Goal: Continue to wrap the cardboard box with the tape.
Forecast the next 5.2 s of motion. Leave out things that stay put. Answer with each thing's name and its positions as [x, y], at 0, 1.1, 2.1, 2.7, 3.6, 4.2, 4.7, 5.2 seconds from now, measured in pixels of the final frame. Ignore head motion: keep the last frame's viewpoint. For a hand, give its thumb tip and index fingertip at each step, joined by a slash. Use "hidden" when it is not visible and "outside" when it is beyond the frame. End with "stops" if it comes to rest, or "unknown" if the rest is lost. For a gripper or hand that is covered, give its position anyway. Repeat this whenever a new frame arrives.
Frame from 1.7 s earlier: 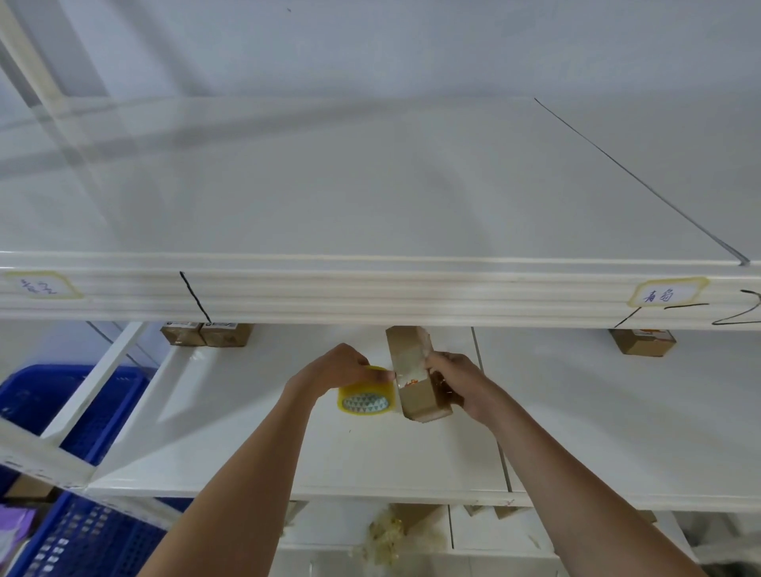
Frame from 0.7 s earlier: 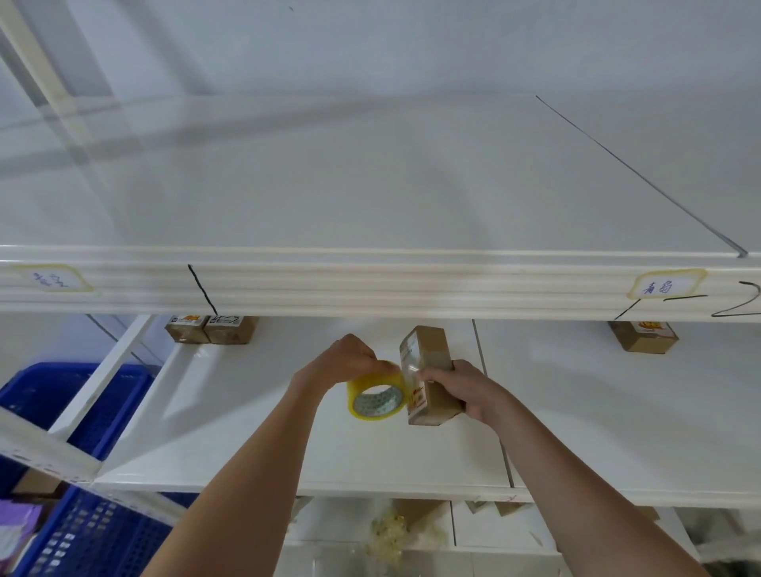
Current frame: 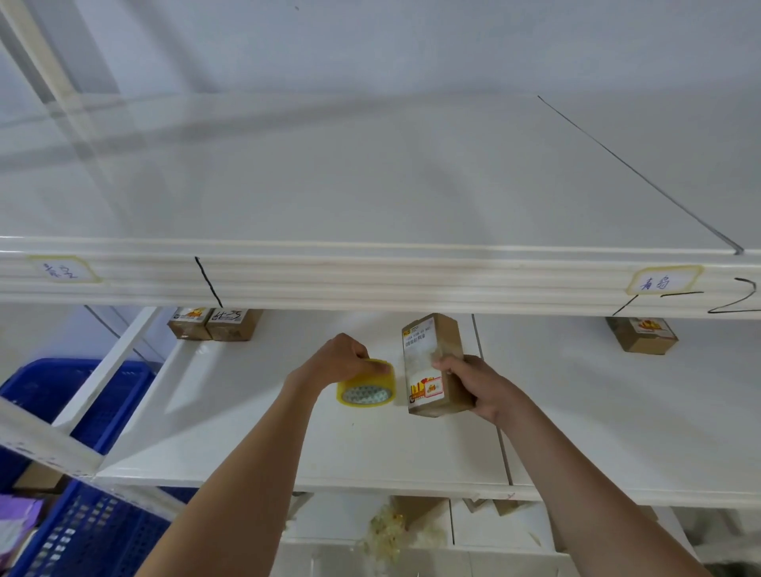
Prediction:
yellow packing tape roll: [366, 385] [365, 397] [382, 390] [368, 393] [372, 385] [364, 398] [357, 400] [364, 398]
small cardboard box with white label: [435, 364] [418, 373] [429, 371] [418, 364] [429, 378] [432, 367] [434, 369] [422, 371]
right hand: [432, 364]/[427, 364] [429, 365]/[426, 367] [412, 374]/[436, 363] [415, 362]/[425, 349] [401, 378]/[425, 371] [411, 368]/[430, 353] [419, 367]/[425, 364] [425, 363]/[415, 363]

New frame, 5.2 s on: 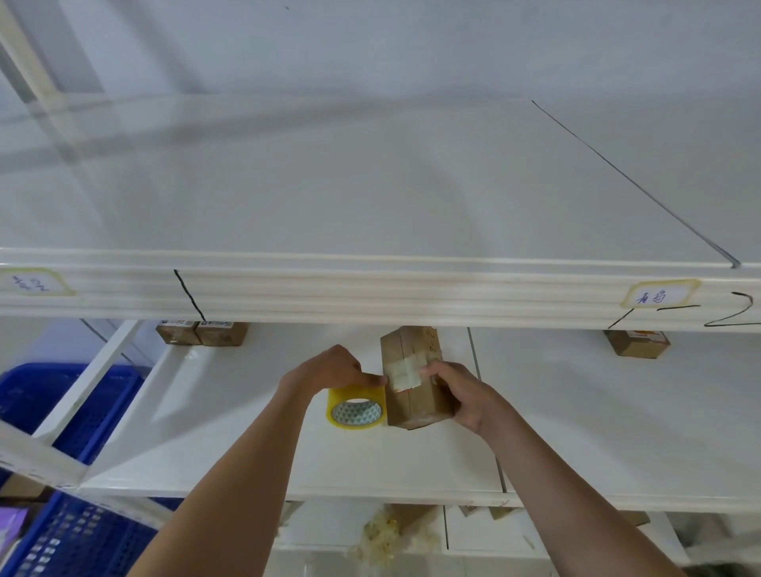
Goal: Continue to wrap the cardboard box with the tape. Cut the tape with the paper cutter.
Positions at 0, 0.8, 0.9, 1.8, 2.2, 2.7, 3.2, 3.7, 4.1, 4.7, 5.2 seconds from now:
yellow packing tape roll: [357, 406] [362, 404] [361, 409] [369, 424] [367, 423] [364, 423] stops
small cardboard box with white label: [415, 377] [418, 384] [420, 386] [430, 422] [422, 418] stops
small pink paper cutter: hidden hidden hidden [534, 445] [508, 424] [473, 398] [438, 370] [414, 397] [410, 400] stops
left hand: [385, 374]/[356, 385] [375, 385]/[350, 396] [375, 384]/[356, 394] [399, 417]/[371, 406] [402, 415]/[372, 407] [400, 410]/[368, 409] [394, 396]/[372, 406] [381, 409]/[366, 413] [379, 408]/[367, 412] [379, 408]/[366, 413] [381, 407]/[375, 402]
right hand: [418, 370]/[408, 370] [415, 374]/[419, 379] [419, 377]/[422, 379] [435, 414]/[454, 423] [473, 402]/[491, 405] [541, 461]/[539, 452] [432, 369]/[427, 374] [407, 393]/[406, 390] [403, 394]/[399, 393] [402, 397]/[396, 399] [404, 401]/[397, 402]

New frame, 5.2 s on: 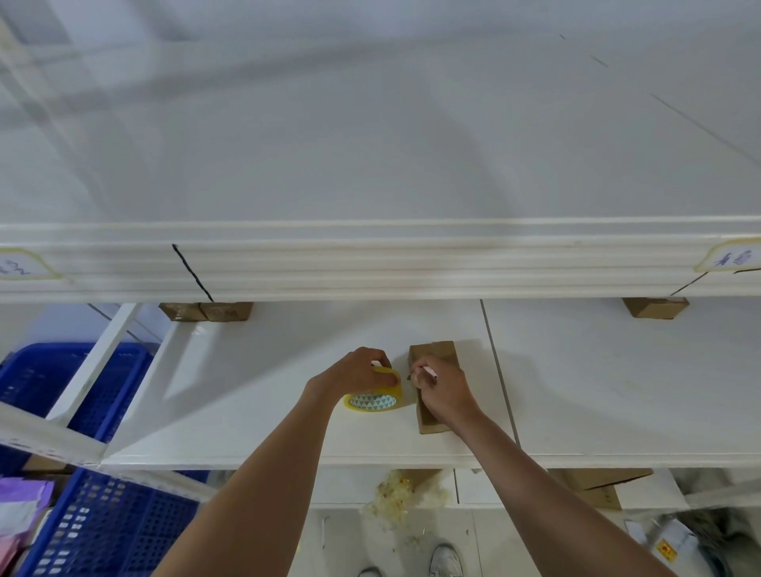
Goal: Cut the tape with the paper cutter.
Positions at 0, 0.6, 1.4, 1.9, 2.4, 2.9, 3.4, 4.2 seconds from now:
yellow packing tape roll: [373, 393] [372, 394] [371, 396] [375, 397] [376, 398] [371, 406] [369, 403] [347, 419]
small pink paper cutter: [424, 372] [422, 375] [423, 377] [434, 374] [431, 373] [440, 356] [500, 386] [509, 401]
left hand: [395, 378]/[388, 373] [396, 374]/[402, 374] [394, 377]/[400, 374] [403, 376]/[407, 376] [406, 372]/[402, 372] [389, 367]/[393, 369] [376, 364]/[384, 367] [354, 381]/[356, 382]
right hand: [419, 371]/[411, 372] [418, 372]/[410, 372] [419, 371]/[412, 380] [431, 371]/[425, 375] [438, 365]/[426, 364] [443, 347]/[445, 341] [499, 377]/[500, 385] [359, 383]/[366, 396]

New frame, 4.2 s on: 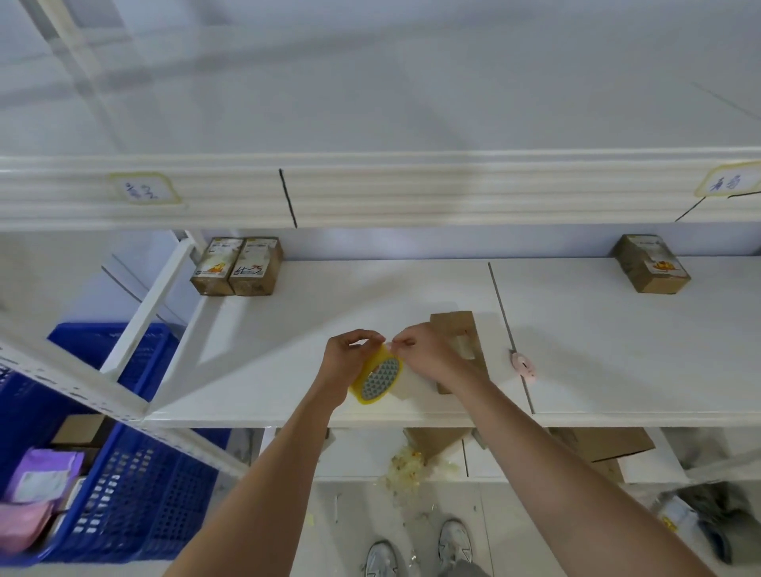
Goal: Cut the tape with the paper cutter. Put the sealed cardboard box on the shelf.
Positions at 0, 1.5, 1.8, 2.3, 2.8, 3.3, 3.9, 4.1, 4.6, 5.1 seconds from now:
yellow packing tape roll: [376, 374] [290, 466] [287, 463] [282, 460] [286, 461] [288, 456] stops
small cardboard box with white label: [459, 349] [459, 349] [459, 349] [459, 349] [459, 349] [459, 349] [459, 349] [457, 352] [458, 345] [446, 331]
left hand: [381, 340]/[383, 342] [301, 424]/[284, 432] [298, 420]/[282, 444] [288, 435]/[284, 437] [297, 430]/[280, 435] [298, 428]/[284, 441] [373, 370]/[371, 379] [431, 356]/[418, 352] [437, 341]/[431, 345] [429, 324]/[431, 332]
right hand: [386, 343]/[391, 355] [315, 402]/[310, 400] [305, 397]/[305, 396] [313, 394]/[312, 394] [318, 391]/[314, 394] [311, 390]/[315, 380] [448, 337]/[469, 326] [475, 348]/[486, 349] [468, 336]/[480, 335] [457, 326]/[465, 322]

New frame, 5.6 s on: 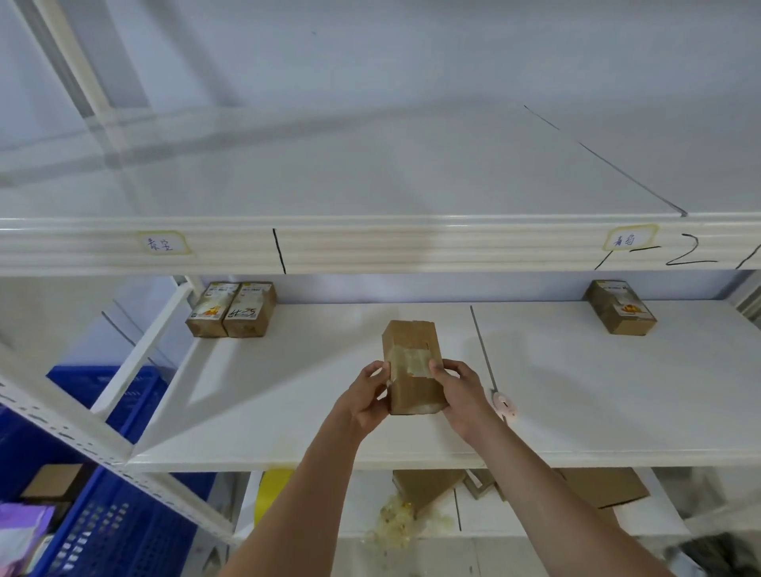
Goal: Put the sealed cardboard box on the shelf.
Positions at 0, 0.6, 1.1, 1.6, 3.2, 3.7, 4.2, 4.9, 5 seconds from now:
small cardboard box with white label: [415, 368] [411, 362] [407, 368] [421, 360] [338, 391] [296, 376] [285, 326] [282, 303] [281, 304]
left hand: [391, 363]/[396, 364] [406, 337]/[401, 353] [396, 333]/[399, 361] [393, 333]/[409, 349] [344, 399]/[338, 384] [277, 404]/[283, 392] [265, 355]/[266, 330] [266, 330]/[265, 305] [267, 333]/[265, 302]
right hand: [430, 360]/[433, 361] [419, 342]/[416, 351] [424, 339]/[417, 365] [418, 344]/[438, 353] [339, 420]/[349, 375] [286, 406]/[305, 380] [283, 346]/[295, 325] [282, 328]/[296, 297] [293, 330]/[303, 294]

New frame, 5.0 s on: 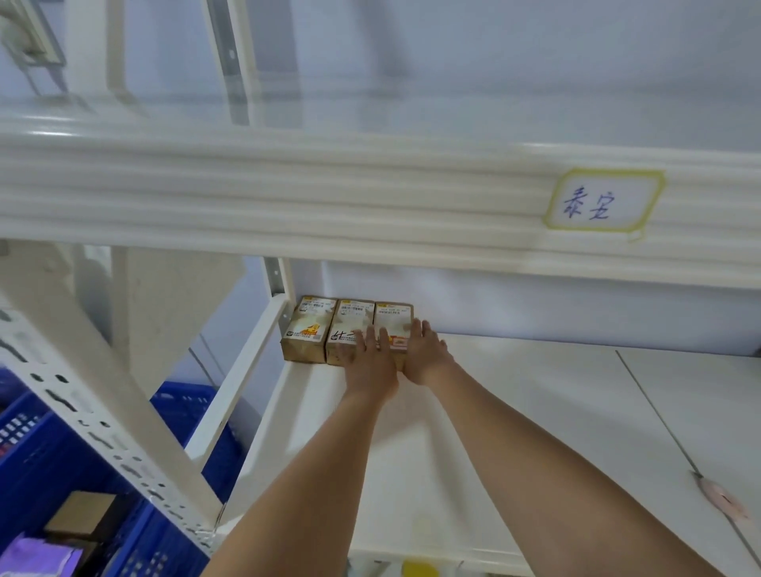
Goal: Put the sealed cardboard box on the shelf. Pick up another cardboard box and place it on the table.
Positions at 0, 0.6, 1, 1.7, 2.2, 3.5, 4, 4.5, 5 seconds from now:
small cardboard box with orange-printed label: outside outside outside outside outside [760, 439] [625, 464] [579, 429] [581, 449]
left hand: [382, 363]/[379, 325] [624, 403]/[597, 349] outside outside outside outside [727, 479]/[634, 453] [671, 422]/[628, 432] [638, 425]/[624, 449]
right hand: [411, 362]/[422, 318] [715, 433]/[729, 373] outside outside outside outside [750, 501]/[726, 489] [704, 424]/[677, 408] [673, 433]/[652, 443]

